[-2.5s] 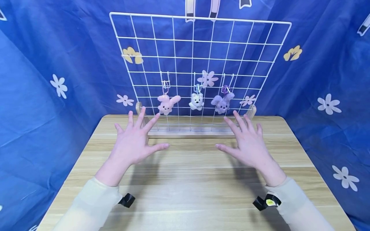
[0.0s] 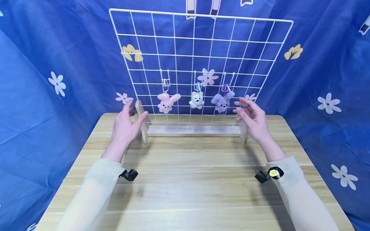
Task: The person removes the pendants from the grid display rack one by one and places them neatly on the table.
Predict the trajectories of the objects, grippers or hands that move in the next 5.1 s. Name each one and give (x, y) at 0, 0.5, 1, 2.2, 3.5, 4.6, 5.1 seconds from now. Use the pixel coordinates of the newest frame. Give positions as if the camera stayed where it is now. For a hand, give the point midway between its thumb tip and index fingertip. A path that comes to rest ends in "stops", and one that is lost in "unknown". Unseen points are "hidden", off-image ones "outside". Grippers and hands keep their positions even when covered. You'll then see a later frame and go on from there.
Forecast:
right hand: (230, 104) (229, 99) (228, 96) (221, 90) (219, 88) (220, 90) (222, 91)

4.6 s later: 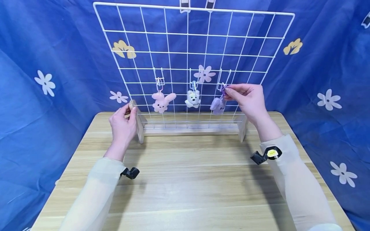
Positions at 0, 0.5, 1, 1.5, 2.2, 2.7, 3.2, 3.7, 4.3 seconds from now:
purple plush bunny keychain: (219, 105) (221, 107) (221, 108) (223, 109) (226, 112) (227, 117) (229, 123) (228, 128) (225, 137)
right hand: (217, 88) (219, 90) (219, 91) (221, 92) (225, 95) (227, 101) (229, 107) (227, 113) (224, 123)

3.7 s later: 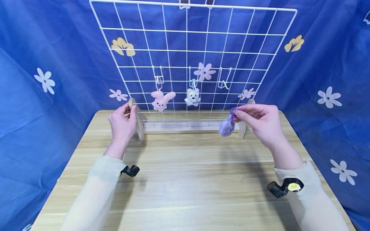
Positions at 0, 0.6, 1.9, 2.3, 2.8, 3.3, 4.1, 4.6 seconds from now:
purple plush bunny keychain: (227, 127) (225, 136) (220, 150) (219, 153) (220, 157) (219, 161) (220, 166) (219, 169)
right hand: (227, 112) (224, 122) (218, 139) (217, 143) (217, 147) (216, 151) (217, 157) (215, 160)

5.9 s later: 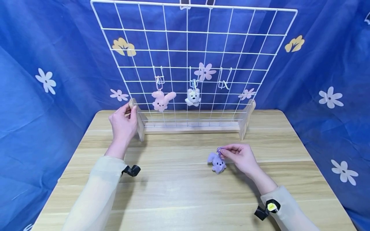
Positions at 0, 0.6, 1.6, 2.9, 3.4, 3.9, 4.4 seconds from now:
right hand: (212, 151) (210, 148) (206, 146) (207, 145) (207, 140) (207, 130) (202, 118)

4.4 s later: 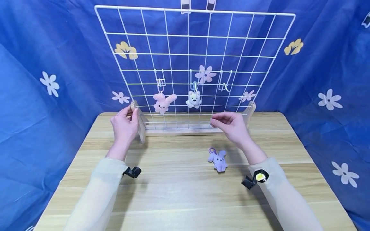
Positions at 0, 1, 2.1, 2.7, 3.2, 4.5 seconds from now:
right hand: (203, 120) (191, 98) (185, 89) stops

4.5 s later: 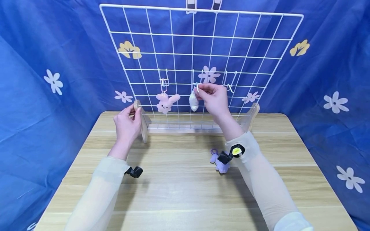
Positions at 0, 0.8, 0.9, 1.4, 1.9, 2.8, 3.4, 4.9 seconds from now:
white plush bear keychain: (194, 101) (195, 103) (196, 104) (195, 106) (195, 107) (196, 111) (196, 116) (196, 138)
right hand: (186, 88) (188, 90) (188, 91) (187, 92) (187, 94) (188, 98) (190, 105) (190, 129)

